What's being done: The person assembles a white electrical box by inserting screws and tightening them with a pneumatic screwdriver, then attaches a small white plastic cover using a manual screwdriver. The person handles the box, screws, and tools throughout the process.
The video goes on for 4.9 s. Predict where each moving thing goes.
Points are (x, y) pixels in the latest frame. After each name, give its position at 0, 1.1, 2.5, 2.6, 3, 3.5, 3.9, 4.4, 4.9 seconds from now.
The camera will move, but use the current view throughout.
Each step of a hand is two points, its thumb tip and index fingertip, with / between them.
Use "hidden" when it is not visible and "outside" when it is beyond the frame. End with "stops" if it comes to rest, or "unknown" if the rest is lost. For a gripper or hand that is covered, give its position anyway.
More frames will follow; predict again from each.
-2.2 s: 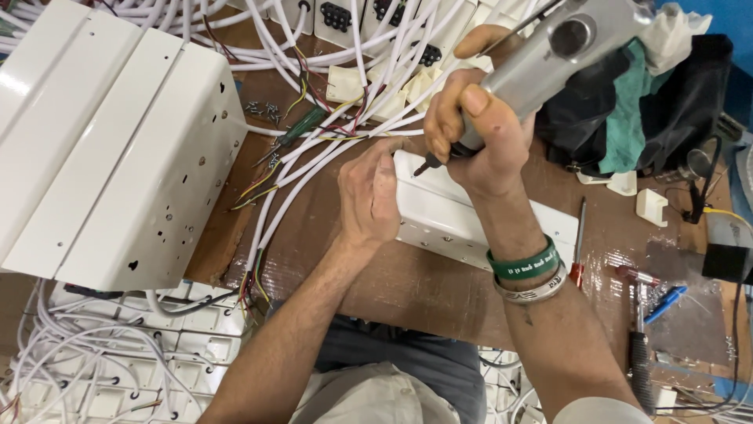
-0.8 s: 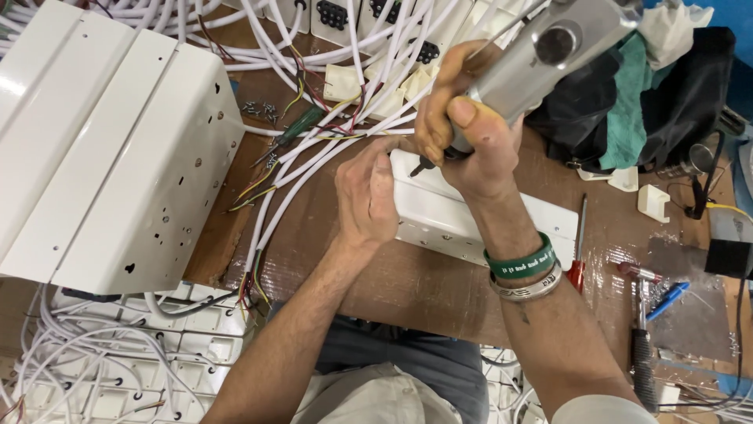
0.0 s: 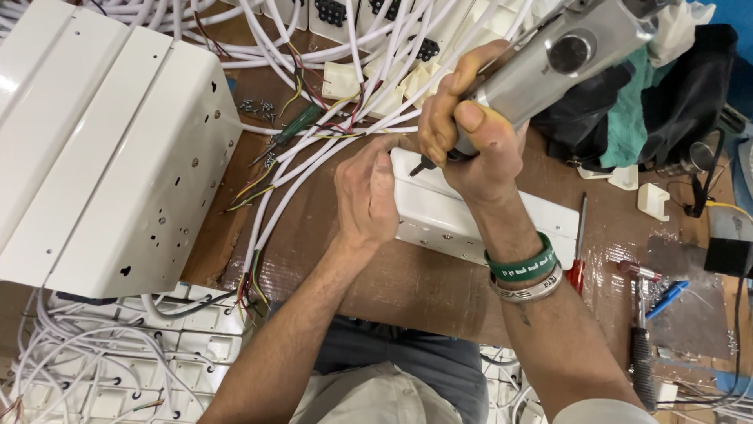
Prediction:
white electrical box with cable: (467, 214) (465, 214) (467, 243) (461, 254) (445, 282) (435, 266) (440, 249) (422, 245) (413, 239)
silver pneumatic screwdriver: (537, 74) (527, 78) (668, 287) (618, 309) (594, 326) stops
left hand: (385, 161)/(404, 142) (386, 160)/(407, 142) (381, 198)/(389, 170) (380, 211)/(384, 183) (347, 256)/(363, 243) (380, 289)/(362, 223) (377, 279)/(363, 207) (370, 264)/(348, 197) (422, 209)/(415, 152)
right hand: (466, 111)/(463, 79) (457, 113)/(460, 89) (636, 286)/(667, 285) (596, 310)/(638, 304) (570, 309)/(560, 296) (492, 323)/(540, 253) (481, 309)/(531, 254) (464, 317)/(506, 271) (522, 332)/(496, 243)

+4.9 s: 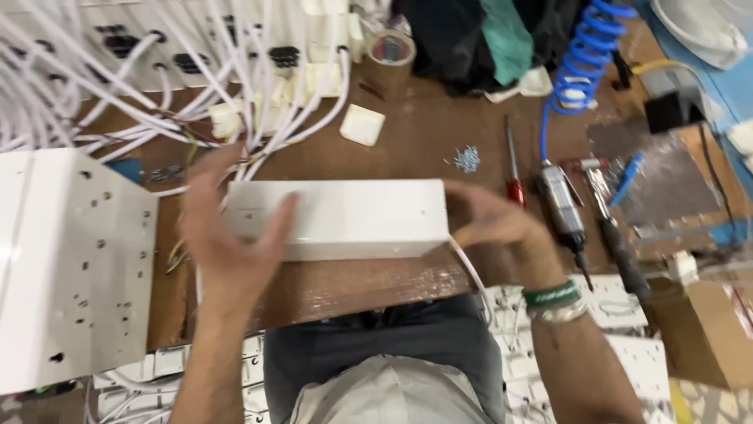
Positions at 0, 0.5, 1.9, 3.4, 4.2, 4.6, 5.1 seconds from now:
small white plastic cover: (361, 125) (367, 128) (424, 126) (471, 134) (428, 127) (392, 119) (401, 124)
red-handled screwdriver: (514, 174) (514, 174) (514, 174) (514, 174) (512, 178) (502, 187) (490, 195)
small silver screw: hidden hidden hidden (464, 158) hidden hidden (393, 125)
left hand: (292, 193)/(242, 151) (344, 203)/(320, 177) (424, 149)/(404, 127) (466, 162)/(475, 152) (424, 129)/(423, 132) (373, 116)/(381, 114) (384, 123)/(392, 123)
right hand: (458, 256)/(417, 186) (379, 153)/(376, 145) (447, 164)/(453, 163) (466, 166)/(460, 155) (503, 204)/(525, 185) (523, 215)/(525, 186) (509, 218)/(508, 195)

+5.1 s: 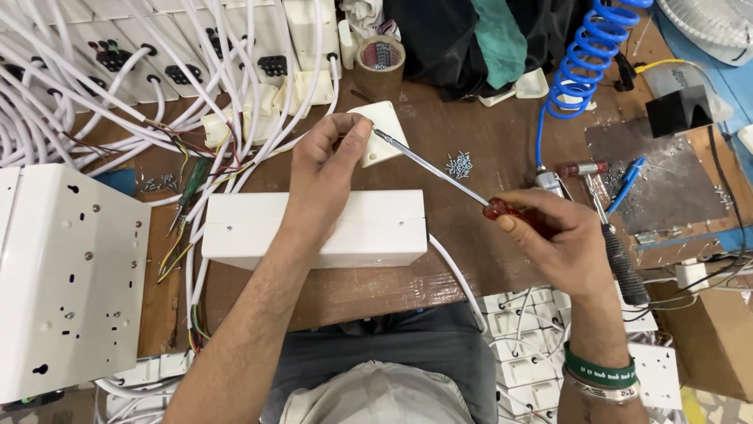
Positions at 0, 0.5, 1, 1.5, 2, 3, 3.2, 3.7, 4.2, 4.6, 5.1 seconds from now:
white electrical box with cable: (315, 230) (315, 230) (315, 230) (315, 230) (315, 230) (315, 230) (315, 230) (315, 230) (311, 232) (276, 234) (282, 232)
small white plastic cover: (379, 132) (393, 141) (385, 140) (386, 142) (386, 143) (403, 160) (409, 167) (439, 182) (422, 226) (393, 240) (387, 237)
red-handled screwdriver: (482, 201) (487, 209) (486, 209) (486, 211) (484, 210) (485, 183) (491, 174) (476, 168) (450, 198) (419, 206) (416, 206)
small silver screw: (375, 131) (386, 143) (388, 144) (387, 144) (386, 144) hidden hidden hidden hidden (399, 108) (406, 110)
left hand: (363, 130)/(373, 129) (376, 142)/(385, 143) (381, 146)/(382, 149) (379, 145)/(382, 148) (377, 144)/(382, 146) (396, 169)/(402, 158) (405, 182)/(409, 170) (435, 202)/(449, 194) (383, 289)/(382, 200) (345, 284)/(344, 199) (357, 282)/(361, 198)
right hand: (501, 226)/(500, 201) (519, 224)/(508, 211) (517, 225)/(507, 210) (516, 227)/(507, 212) (508, 231)/(509, 209) (493, 212)/(475, 204) (467, 211)/(469, 200) (438, 216)/(455, 172) (419, 267)/(432, 203) (394, 279)/(405, 217) (382, 278)/(399, 216)

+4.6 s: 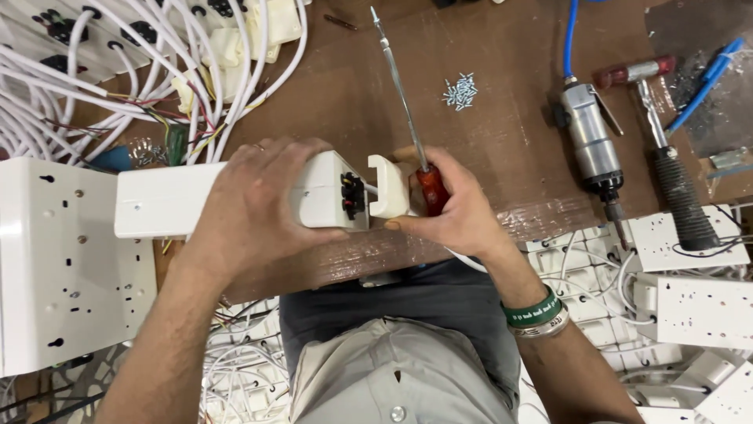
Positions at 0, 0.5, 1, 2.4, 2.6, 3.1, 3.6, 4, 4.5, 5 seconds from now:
white electrical box with cable: (241, 197) (236, 196) (225, 198) (243, 189) (239, 189) (229, 191) (236, 194) (239, 192) (237, 192) (234, 188)
small white plastic cover: (387, 186) (381, 183) (406, 159) (389, 187) (384, 182) (372, 185) (373, 184) (374, 186) (372, 189) (363, 192)
red-handled screwdriver: (418, 141) (414, 142) (451, 135) (426, 143) (463, 148) (533, 196) (534, 206) (518, 184) (504, 176) (486, 169)
small silver screw: (373, 13) (384, 13) outside (379, 6) (406, 22) (439, 122) (409, 170) (391, 166) (387, 171) (375, 173)
left hand: (339, 239)/(322, 144) (348, 237)/(335, 143) (405, 199)/(395, 136) (385, 226)/(379, 159) (377, 215)/(373, 147) (366, 213)/(360, 122) (369, 212)/(360, 120) (368, 215)/(361, 123) (362, 214)/(365, 125) (357, 224)/(365, 123)
right hand: (392, 229)/(399, 157) (380, 229)/(393, 157) (402, 205)/(423, 138) (405, 227)/(413, 146) (455, 204)/(447, 154) (561, 246)/(536, 192) (566, 241)/(538, 200) (552, 214)/(520, 180) (544, 205)/(501, 176) (521, 195)/(485, 165)

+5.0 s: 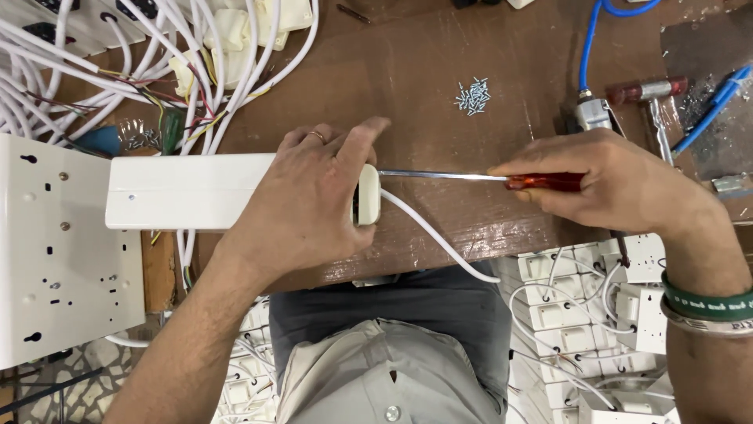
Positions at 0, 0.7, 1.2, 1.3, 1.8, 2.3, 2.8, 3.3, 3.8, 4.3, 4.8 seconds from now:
left hand: (359, 226)/(376, 122) (355, 227)/(369, 125) (359, 233)/(373, 124) (361, 230)/(375, 123) (363, 233)/(377, 127) (363, 226)/(374, 124) (362, 227)/(377, 122) (359, 227)/(382, 114) (374, 226)/(360, 160) (374, 223)/(359, 158) (375, 216)/(360, 158)
right hand: (531, 207)/(497, 174) (519, 188)/(521, 161) (537, 183)/(539, 154) (540, 165)/(540, 154) (535, 188)/(541, 209) (533, 181)/(530, 197) (523, 177)/(523, 197) (524, 194)/(547, 218) (524, 200)/(518, 191) (528, 207)/(524, 187) (532, 191)/(530, 174)

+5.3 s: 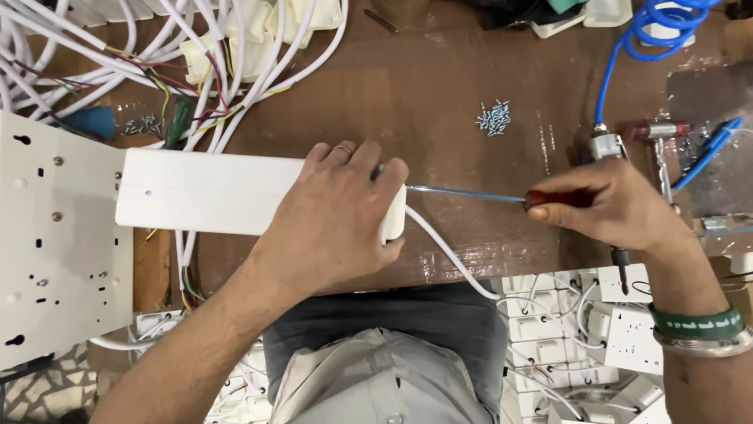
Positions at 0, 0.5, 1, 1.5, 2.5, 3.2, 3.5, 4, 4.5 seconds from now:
white electrical box with cable: (254, 194) (252, 193) (248, 195) (248, 193) (299, 161) (308, 146) stops
small white plastic cover: (394, 213) (392, 213) (389, 215) (389, 215) (417, 172) (429, 174) stops
red-handled screwdriver: (518, 199) (519, 188) (519, 191) (519, 185) (534, 217) (545, 119) (511, 112) (505, 106) (495, 102)
left hand: (394, 234)/(388, 172) (391, 233)/(385, 174) (388, 237)/(382, 172) (389, 233)/(383, 174) (389, 186)/(385, 128) (382, 152)/(365, 94) (347, 189)/(326, 160) (338, 182)/(325, 175) (332, 179)/(324, 179)
right hand: (541, 220)/(533, 202) (535, 203)/(546, 175) (537, 213)/(541, 181) (548, 206)/(545, 177) (519, 253)/(528, 253) (523, 151)/(539, 162) (508, 139)/(519, 144) (502, 137)/(514, 137) (489, 131)/(504, 130)

